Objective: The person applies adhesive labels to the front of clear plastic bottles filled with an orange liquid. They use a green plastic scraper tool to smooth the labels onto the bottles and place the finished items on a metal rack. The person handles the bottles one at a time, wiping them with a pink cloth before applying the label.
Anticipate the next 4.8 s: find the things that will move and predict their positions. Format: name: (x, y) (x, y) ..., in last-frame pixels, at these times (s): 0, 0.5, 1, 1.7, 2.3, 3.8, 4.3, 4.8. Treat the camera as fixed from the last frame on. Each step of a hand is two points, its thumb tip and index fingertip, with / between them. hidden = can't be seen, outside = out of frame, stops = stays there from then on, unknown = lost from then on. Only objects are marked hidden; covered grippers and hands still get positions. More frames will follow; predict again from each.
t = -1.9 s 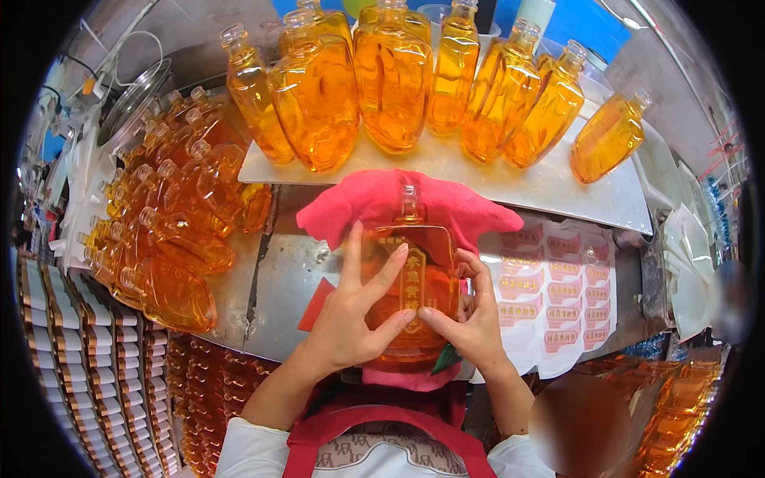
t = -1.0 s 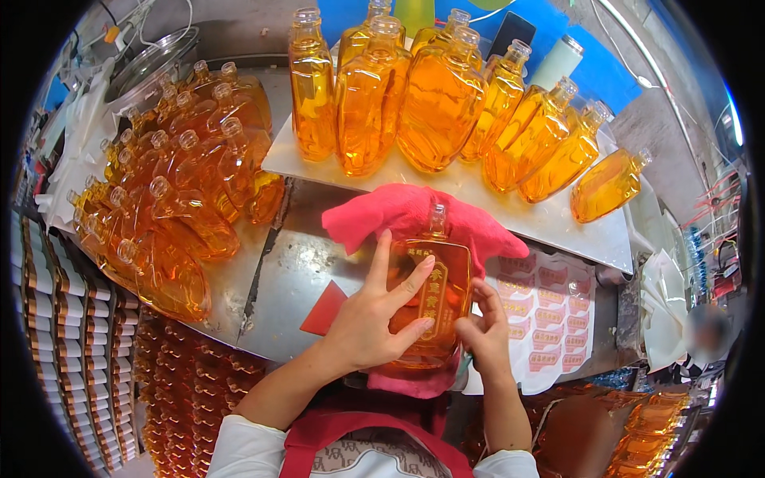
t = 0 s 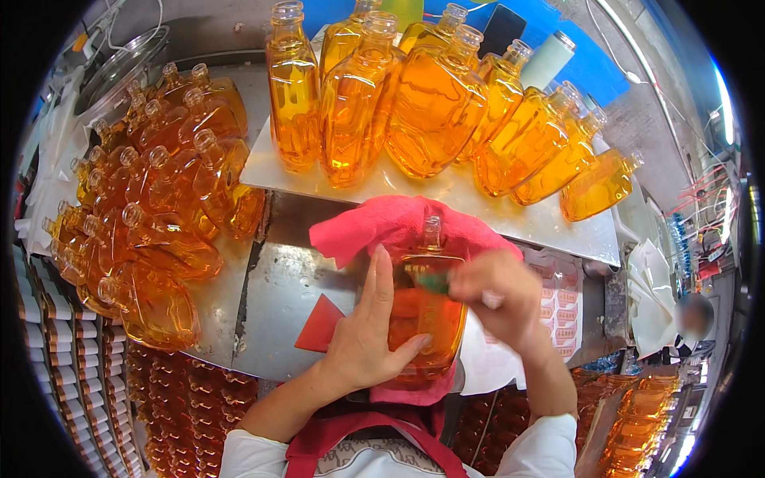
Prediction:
green plastic scraper: (435, 283) (416, 292) (457, 263) outside outside (530, 429) (452, 370) hidden
clear bottle of orange liquid: (426, 308) (424, 308) (415, 307) (594, 475) (611, 469) hidden hidden hidden
clear bottle of orange liquid: (153, 311) (153, 311) (145, 291) (238, 324) (347, 252) (409, 303) (420, 306) (421, 307)
gold-lettered adhesive label: (540, 356) (540, 356) hidden hidden hidden (531, 395) (425, 314) (428, 312)
left hand: (424, 340)/(381, 250) (195, 341)/(154, 340) (170, 299)/(135, 307) (228, 334)/(189, 292) (334, 249)/(329, 218) (399, 288)/(375, 242) (410, 281)/(394, 241) (423, 273)/(402, 242)
right hand: (457, 293)/(455, 284) (442, 314)/(441, 312) (432, 215)/(431, 200) (618, 470)/(616, 468) (635, 473)/outside (528, 396)/(525, 386) (444, 337)/(423, 320) (434, 354)/(425, 320)

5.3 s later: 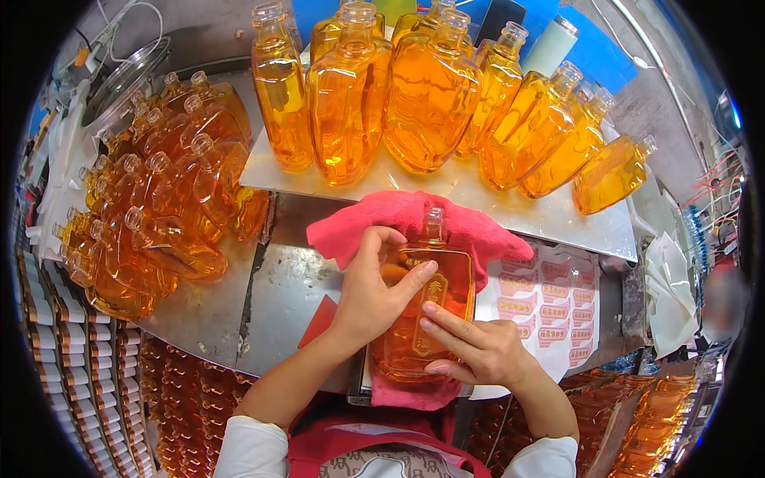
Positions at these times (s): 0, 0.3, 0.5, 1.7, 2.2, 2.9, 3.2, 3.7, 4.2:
green plastic scraper: hidden hidden hidden (455, 377) (473, 365) (469, 320) (456, 235) (434, 348) (418, 388)
left hand: (425, 266)/(404, 241) (416, 262)/(398, 241) (420, 270)/(402, 243) (415, 341)/(422, 278) (421, 343)/(428, 277) (424, 343)/(429, 274) (423, 344)/(398, 255) (366, 344)/(325, 269) (181, 243)/(129, 220)
right hand: (431, 362)/(428, 322) (432, 363)/(427, 321) (431, 364)/(427, 323) (436, 336)/(476, 277) (460, 315)/(477, 279) (462, 337)/(481, 309) (449, 248)/(458, 223) (454, 356)/(449, 355) (445, 383)/(441, 386)

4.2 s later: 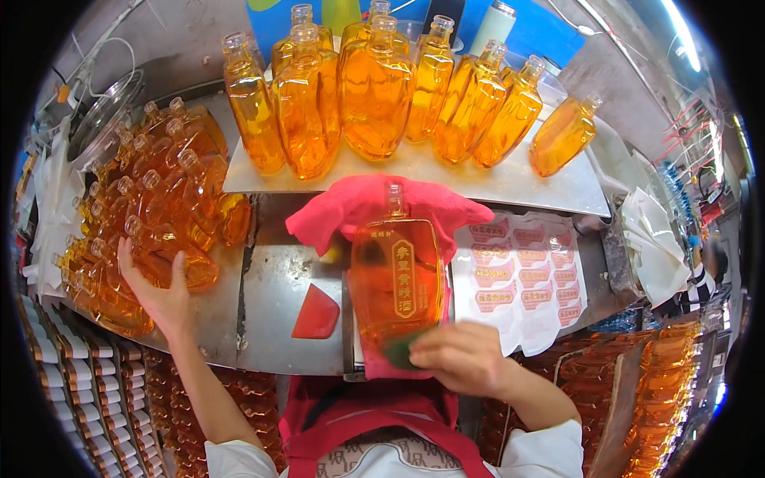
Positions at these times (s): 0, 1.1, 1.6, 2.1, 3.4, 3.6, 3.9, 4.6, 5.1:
green plastic scraper: (404, 351) (650, 460) (641, 461) (607, 416) (572, 362) (508, 328) (494, 331) (465, 337) (447, 340)
clear bottle of orange liquid: (398, 277) (641, 431) (635, 452) hidden hidden hidden hidden hidden hidden
clear bottle of orange liquid: (174, 255) (239, 290) (335, 257) (383, 270) (402, 283) stops
gold-lettered adhesive label: (570, 313) (570, 313) (570, 313) (570, 313) (554, 304) (480, 259) (405, 286) stops
left hand: (175, 252)/(127, 235) (185, 291)/(144, 268) (310, 217)/(299, 178) (381, 219)/(372, 216) (388, 275)/(370, 221) (383, 269)/(370, 223) (396, 254)/(378, 223) (391, 254)/(367, 217) (401, 304)/(402, 247)
right hand: (429, 345)/(424, 345) (675, 424)/(672, 424) (657, 452)/(655, 457) (621, 389)/(629, 377) (567, 308)/(554, 303) (485, 285)/(472, 273) (429, 309)/(412, 303) (440, 333)/(440, 315) (419, 303)/(445, 244)

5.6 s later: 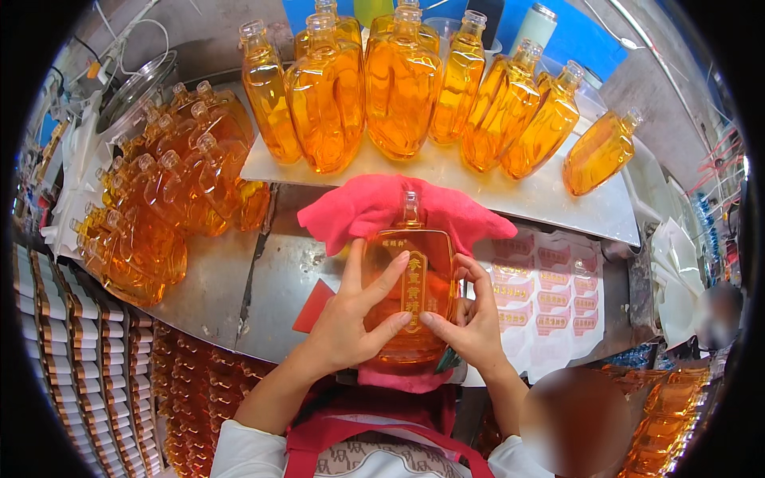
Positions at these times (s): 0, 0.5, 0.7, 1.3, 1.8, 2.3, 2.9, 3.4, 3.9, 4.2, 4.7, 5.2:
green plastic scraper: (448, 358) (486, 325) (455, 309) (410, 370) (433, 361) (458, 362) (473, 386) hidden hidden (562, 400) (526, 389) hidden
clear bottle of orange liquid: (409, 292) (409, 290) (409, 290) (408, 289) (408, 289) (408, 289) (430, 352) outside outside hidden hidden hidden
clear bottle of orange liquid: (234, 185) (234, 185) (234, 185) (220, 184) (218, 175) (220, 258) (233, 299) (297, 289) (392, 276) (398, 284) (393, 288) (401, 288)
gold-lettered adhesive label: (551, 323) (551, 323) (551, 323) (551, 323) (551, 323) (551, 323) (551, 323) (551, 323) (551, 323) (551, 323) (549, 328) (538, 358)
left hand: (405, 320)/(406, 258) (409, 322)/(409, 256) (407, 323)/(403, 251) (227, 205)/(181, 187) (234, 187)/(200, 176) (217, 271)/(181, 250) (243, 307)/(201, 282) (260, 284)/(225, 236) (380, 238)/(370, 206) (386, 243)/(373, 222) (377, 246)/(366, 230) (383, 258)/(366, 223)
right hand: (424, 318)/(460, 258) (490, 311)/(497, 284) (450, 317)/(461, 286) (427, 362)/(422, 353) (456, 365)/(444, 362) (455, 359)/(446, 344) (478, 359)/(492, 344) unknown

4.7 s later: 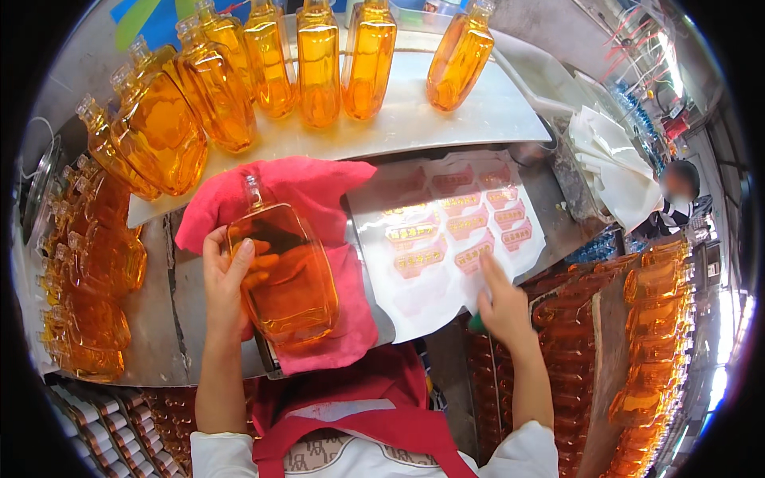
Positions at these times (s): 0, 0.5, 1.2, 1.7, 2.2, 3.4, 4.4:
green plastic scraper: (477, 323) hidden hidden hidden (350, 326) (278, 261) (311, 366)
gold-lettered adhesive label: (475, 253) (474, 288) (290, 275) (292, 270) (290, 272) stops
left hand: (247, 240)/(239, 228) (255, 248)/(234, 222) (274, 237)/(250, 218) (270, 238)/(246, 214) (288, 296)/(271, 240) (295, 302)/(249, 231) (107, 268)/(75, 263)
right hand: (480, 296)/(478, 261) (471, 318)/(469, 302) (324, 307)/(289, 287) (332, 328)/(320, 294) (310, 292)/(330, 218) (292, 263)/(273, 243) (341, 344)/(321, 341)

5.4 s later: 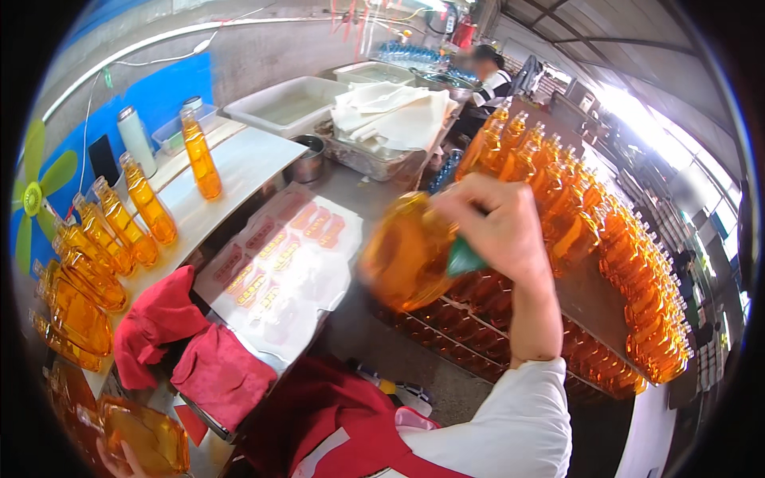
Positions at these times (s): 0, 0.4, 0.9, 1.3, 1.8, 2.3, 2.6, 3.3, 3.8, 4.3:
green plastic scraper: (464, 257) (566, 221) (349, 313) (352, 327) (357, 347) hidden hidden hidden (238, 368) (239, 367)
clear bottle of orange liquid: (409, 251) (545, 235) hidden hidden hidden hidden hidden hidden hidden hidden
clear bottle of orange liquid: (141, 437) (183, 377) (199, 371) (196, 364) (190, 361) stops
gold-lettered adhesive label: hidden hidden hidden (307, 319) (318, 341) (200, 356) (196, 357) (192, 360) stops
left hand: (121, 440)/(102, 438) (142, 362)/(133, 345) (154, 351)/(152, 352) (159, 356)/(152, 354) (181, 369)/(147, 350) (170, 347)/(148, 344) (169, 347)/(148, 344) (163, 347)/(146, 345) (167, 359)/(138, 344) (189, 371)/(156, 344)
right hand: (435, 212)/(438, 214) (566, 188)/(571, 193) (326, 291)/(311, 278) (335, 347)/(306, 331) (311, 335)/(305, 338) (219, 362)/(191, 364) (223, 376)/(189, 365) (224, 382)/(189, 366) (213, 354)/(189, 321) (200, 360)/(184, 309)

